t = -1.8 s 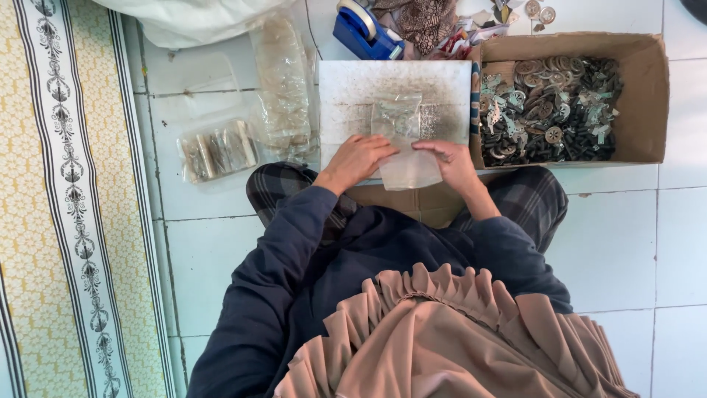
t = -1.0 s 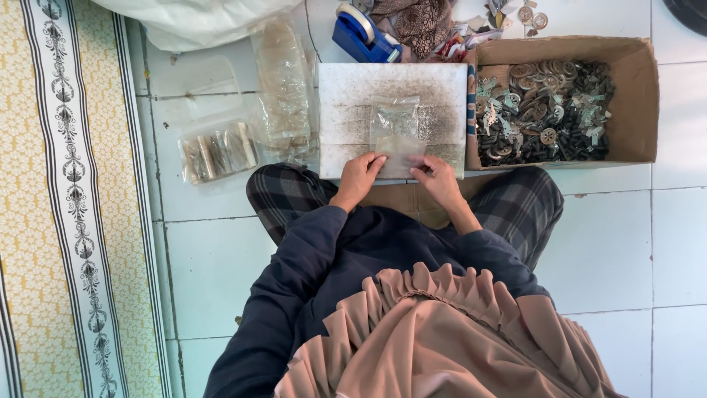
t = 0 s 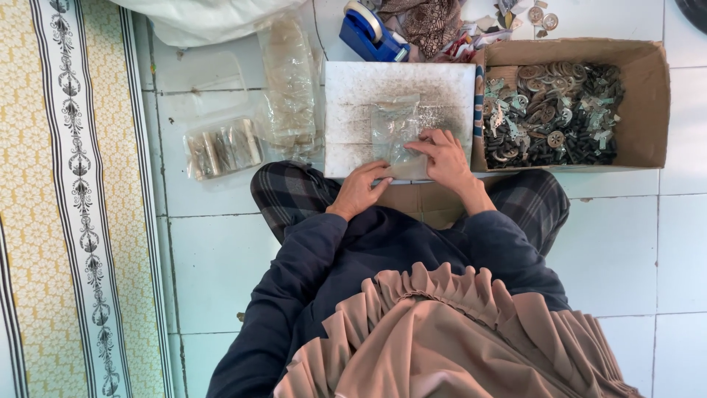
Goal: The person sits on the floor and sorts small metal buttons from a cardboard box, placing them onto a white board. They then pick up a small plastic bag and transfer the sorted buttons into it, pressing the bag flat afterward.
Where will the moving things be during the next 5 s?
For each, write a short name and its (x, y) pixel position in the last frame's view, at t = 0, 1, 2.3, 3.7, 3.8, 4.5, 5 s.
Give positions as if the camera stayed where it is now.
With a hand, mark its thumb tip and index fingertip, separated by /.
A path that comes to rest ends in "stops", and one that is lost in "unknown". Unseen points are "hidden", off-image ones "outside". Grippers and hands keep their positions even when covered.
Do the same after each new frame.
left hand: (392, 176)/(393, 171) (401, 184)/(401, 150) (396, 178)/(400, 150) (382, 146)/(393, 144) (382, 146)/(392, 144) (379, 153)/(388, 145) (376, 154)/(388, 143)
right hand: (431, 156)/(407, 145) (417, 165)/(420, 147) (414, 164)/(406, 154) (405, 173)/(406, 157) (405, 169)/(405, 151) (395, 156)/(399, 135) (393, 156)/(395, 132)

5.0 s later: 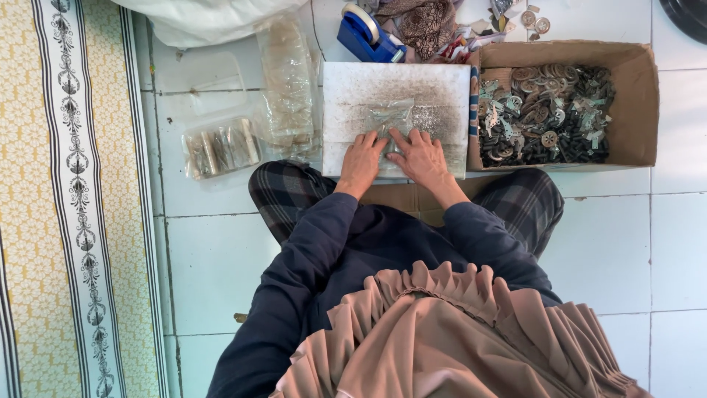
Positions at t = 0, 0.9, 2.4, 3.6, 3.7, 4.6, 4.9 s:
left hand: (373, 153)/(384, 143) (375, 148)/(385, 138) (377, 149)/(392, 146) (395, 174)/(392, 143) (392, 173)/(395, 142) (377, 161)/(388, 149) (382, 157)/(389, 148)
right hand: (389, 156)/(391, 131) (392, 139)/(395, 122) (400, 154)/(401, 147) (394, 152)/(400, 138) (393, 164)/(400, 138) (410, 159)/(402, 149) (410, 152)/(407, 150)

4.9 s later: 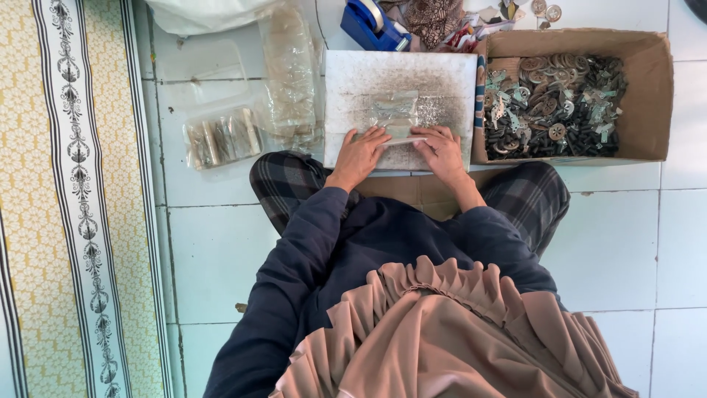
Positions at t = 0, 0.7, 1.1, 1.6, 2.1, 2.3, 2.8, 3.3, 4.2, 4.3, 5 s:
left hand: (385, 147)/(392, 138) (379, 138)/(370, 120) (407, 155)/(404, 128) (404, 158)/(405, 132) (401, 159)/(399, 133) (396, 159)/(396, 133) (396, 160)/(398, 134) (390, 148)/(392, 140) (380, 148)/(380, 144) (379, 149)/(381, 144) (385, 152)/(377, 150)
right hand: (414, 142)/(411, 140) (414, 135)/(420, 123) (416, 137)/(425, 111) (416, 140)/(425, 112) (405, 149)/(404, 132) (403, 153)/(403, 136) (403, 141)/(403, 125) (402, 150)/(404, 138) (410, 149)/(412, 142) stops

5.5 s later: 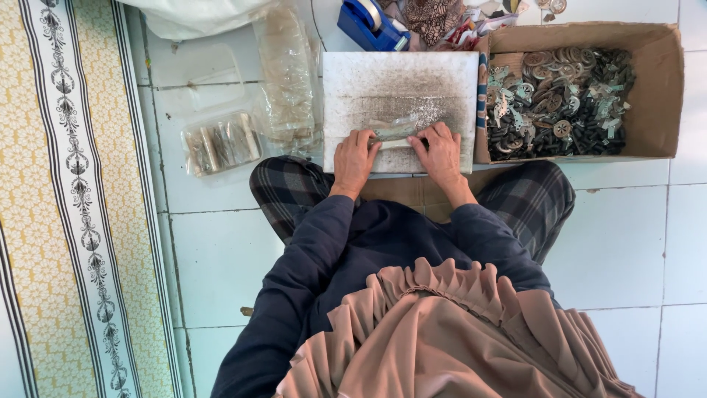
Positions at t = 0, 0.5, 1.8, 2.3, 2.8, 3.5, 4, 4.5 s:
piece of clear tape: hidden hidden hidden (408, 29) (417, 35) (413, 130) (408, 135) (414, 132)
left hand: (380, 142)/(372, 137) (388, 154)/(398, 142) stops
right hand: (408, 139)/(420, 138) (408, 137)/(422, 135) (396, 35)/(397, 38) (411, 41)/(415, 49) (420, 37)/(420, 38) (416, 132)/(413, 128) (409, 134)/(411, 127) (407, 135)/(410, 127)

